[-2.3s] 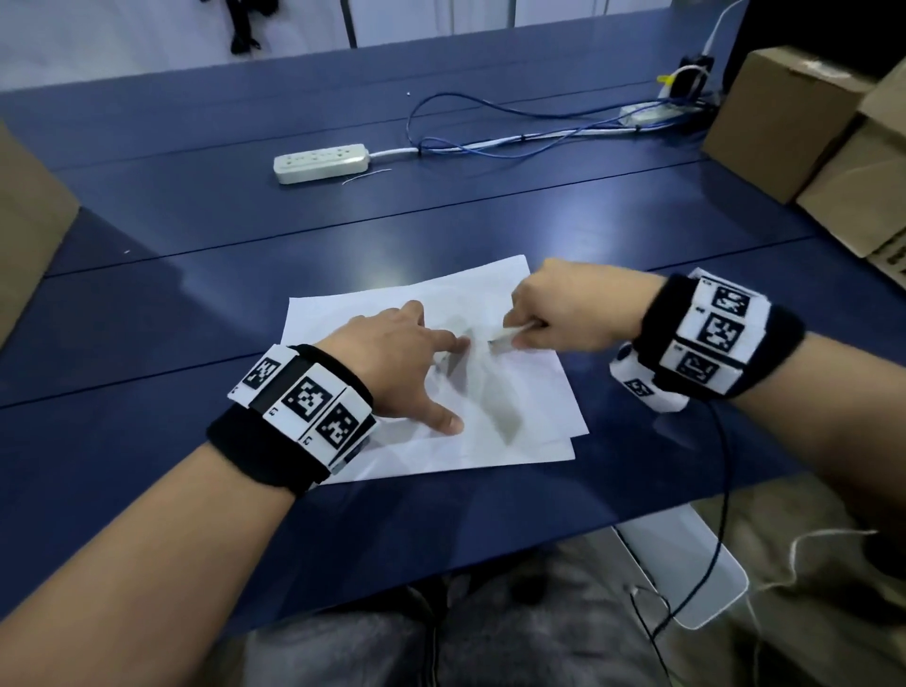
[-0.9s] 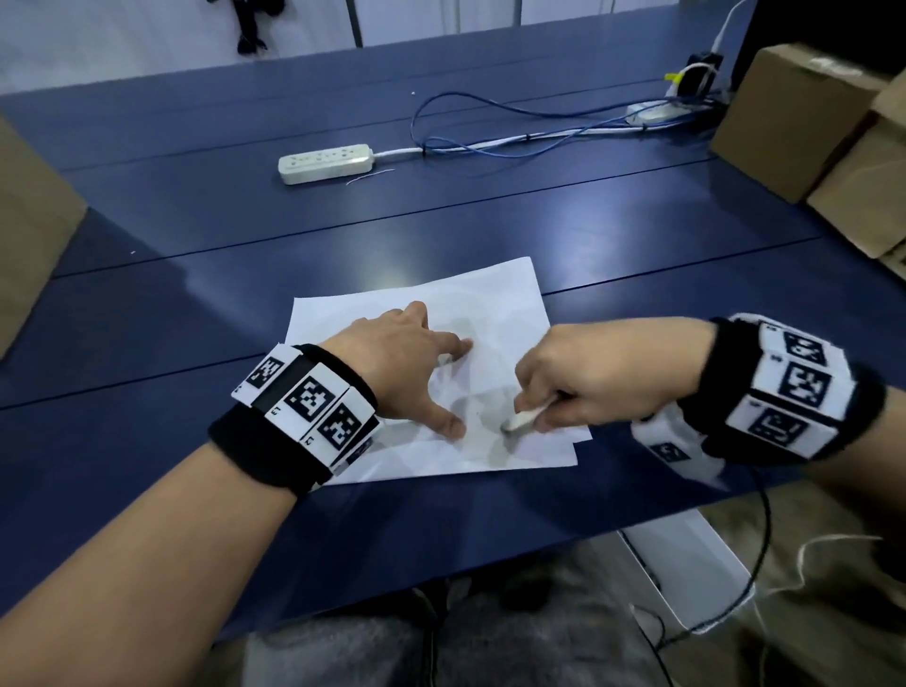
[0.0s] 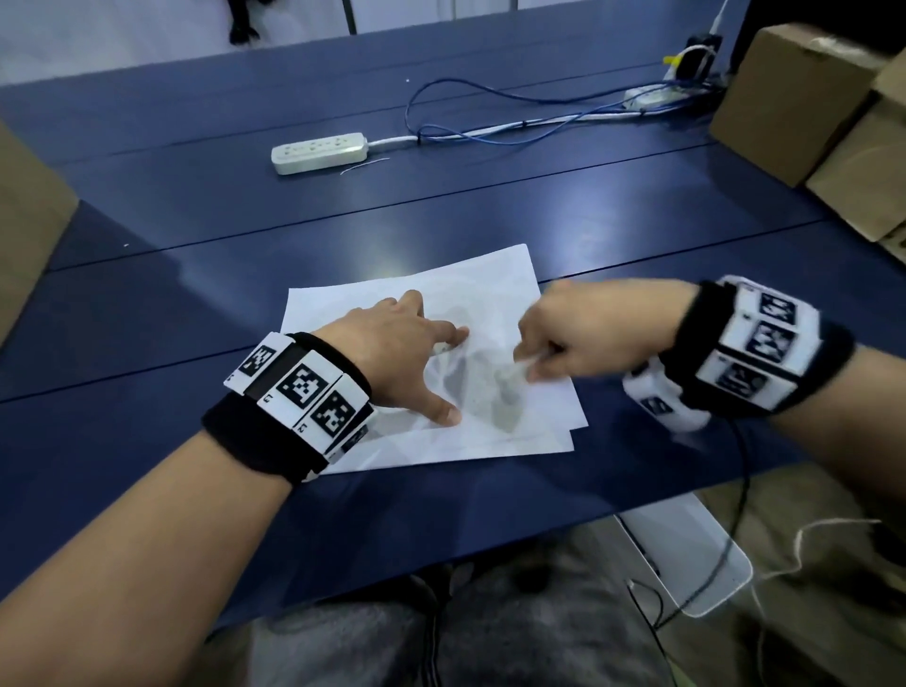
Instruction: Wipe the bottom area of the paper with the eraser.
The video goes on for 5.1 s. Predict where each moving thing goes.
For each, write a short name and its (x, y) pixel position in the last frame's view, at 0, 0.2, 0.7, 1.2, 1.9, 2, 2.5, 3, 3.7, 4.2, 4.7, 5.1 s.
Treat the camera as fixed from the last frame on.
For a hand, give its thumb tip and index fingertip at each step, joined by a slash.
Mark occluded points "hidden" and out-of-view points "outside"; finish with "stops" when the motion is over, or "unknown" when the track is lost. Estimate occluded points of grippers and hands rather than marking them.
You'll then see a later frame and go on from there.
white eraser: (518, 370) (524, 354) (528, 407) (527, 346) (525, 362) (529, 334) (526, 345) (521, 417) (524, 343) (526, 397) (521, 377) (590, 269)
left hand: (464, 417)/(466, 330) (463, 416)/(464, 329) (464, 419)/(462, 329) (476, 425)/(464, 334) (476, 427)/(463, 334) (475, 425)/(463, 332) (474, 425)/(462, 333) (477, 426)/(462, 332) (475, 425)/(463, 332) (472, 428)/(460, 331) (469, 430)/(461, 331) (438, 367)/(414, 308)
right hand: (521, 373)/(551, 360) (527, 367)/(556, 355) (542, 414)/(563, 400) (525, 360)/(575, 343) (533, 370)/(570, 356) (525, 342)/(579, 331) (526, 356)/(574, 344) (534, 427)/(556, 416) (529, 359)/(572, 347) (542, 408)/(568, 402) (540, 389)/(545, 395) (604, 293)/(608, 298)

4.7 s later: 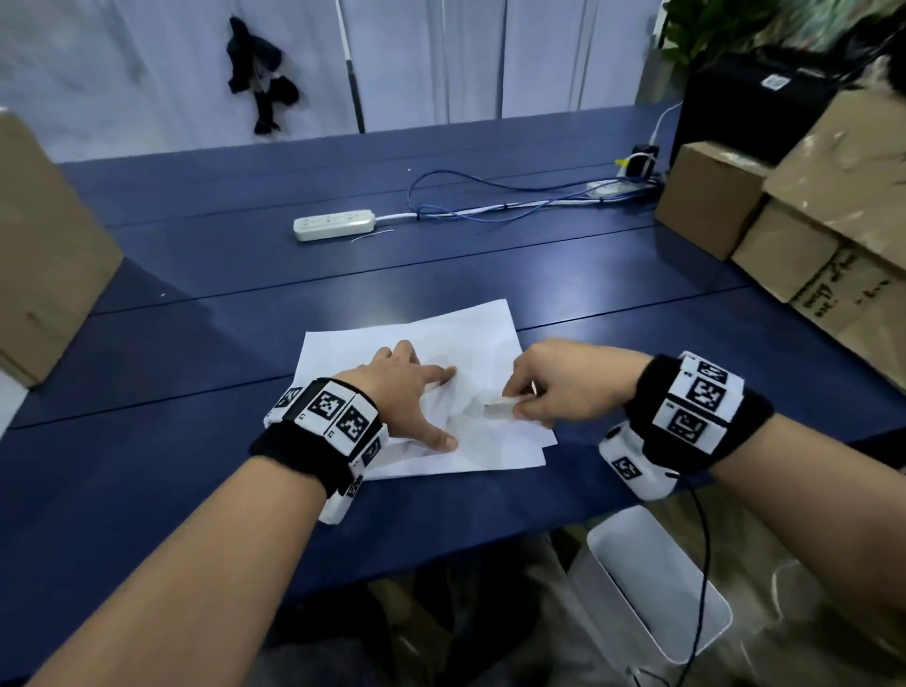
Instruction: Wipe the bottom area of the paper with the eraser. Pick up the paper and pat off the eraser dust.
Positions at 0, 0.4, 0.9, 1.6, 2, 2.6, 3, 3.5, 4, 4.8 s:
white eraser: (501, 407) (558, 320) (589, 334) stops
stack of white paper sheets: (425, 394) (425, 394) (425, 394) (413, 403) (413, 393) (405, 398) (418, 398) (443, 438) (585, 632) (600, 571)
left hand: (457, 447)/(451, 367) (432, 391)/(412, 346) (262, 390)/(269, 404) (319, 428)/(312, 431) (325, 419)/(305, 431) (334, 419)/(301, 427) (336, 419)/(303, 432) (330, 452)/(331, 481) outside/(485, 640) (569, 580)/(577, 585)
right hand: (515, 410)/(520, 418) (568, 337)/(571, 342) (584, 330)/(604, 344) (494, 353)/(501, 355) (485, 363)/(494, 358) (487, 362)/(498, 339) (499, 374)/(502, 370) (561, 440)/(551, 446) (694, 608)/(666, 604) (589, 568)/(562, 568)

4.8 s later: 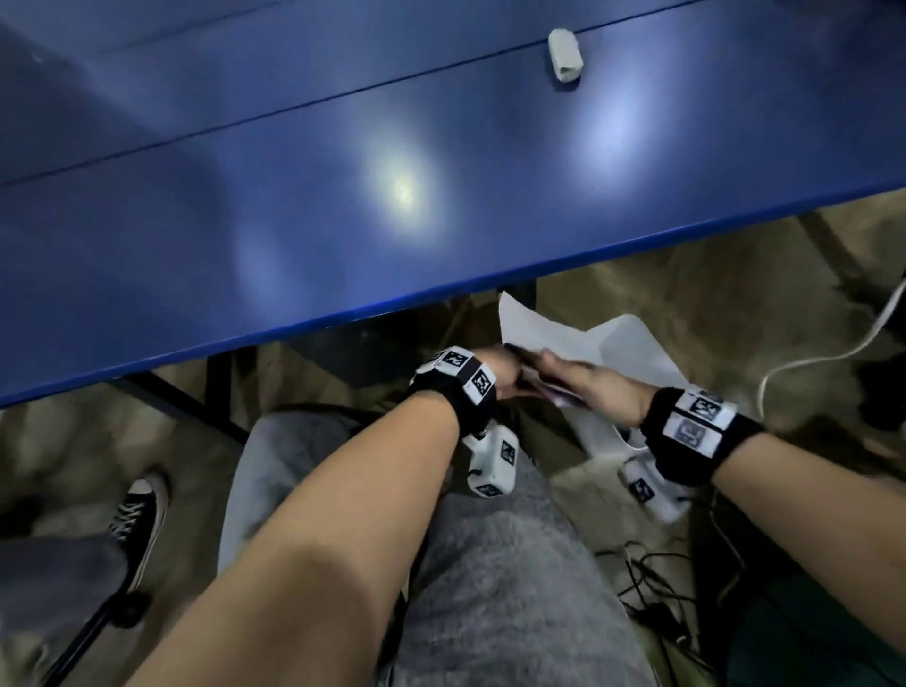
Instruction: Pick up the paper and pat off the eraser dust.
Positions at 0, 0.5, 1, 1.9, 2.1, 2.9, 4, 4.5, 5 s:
stack of white paper sheets: (552, 361) (554, 353) (574, 354) (561, 347) (555, 351) (548, 360) (589, 349) (586, 346) (539, 363)
left hand: (522, 372)/(531, 377) (526, 372)/(527, 369) (534, 364)/(534, 370) (519, 351)/(508, 352) (513, 362)/(500, 359) (519, 378)/(515, 388) (527, 363)/(525, 371) (529, 360)/(525, 365) (466, 372)/(464, 382)

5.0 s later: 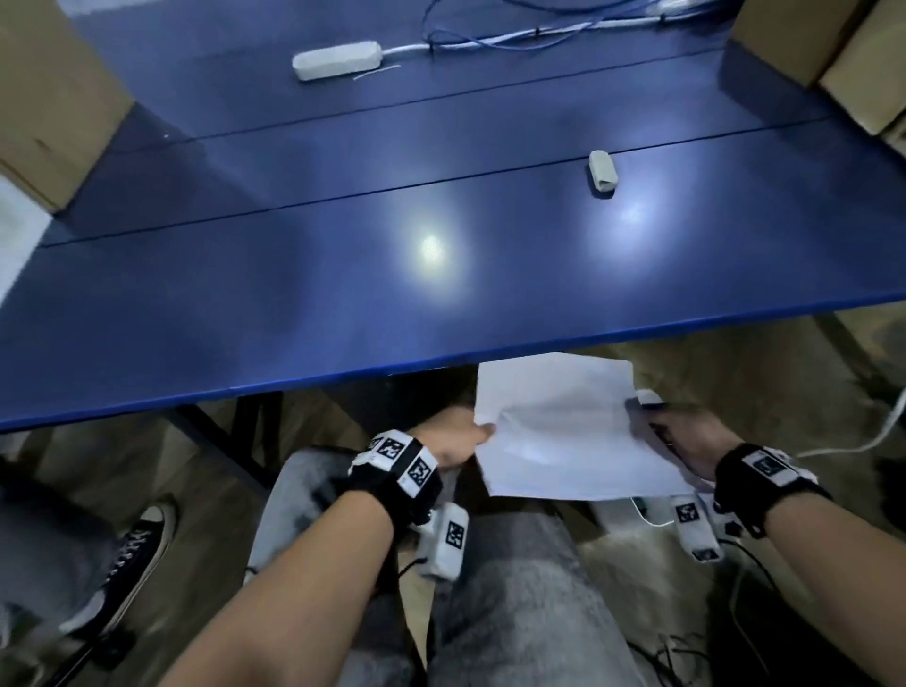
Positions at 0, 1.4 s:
stack of white paper sheets: (563, 428) (418, 188)
left hand: (496, 429)/(491, 439) (315, 194)/(302, 208)
right hand: (637, 413)/(633, 420) (506, 129)/(525, 142)

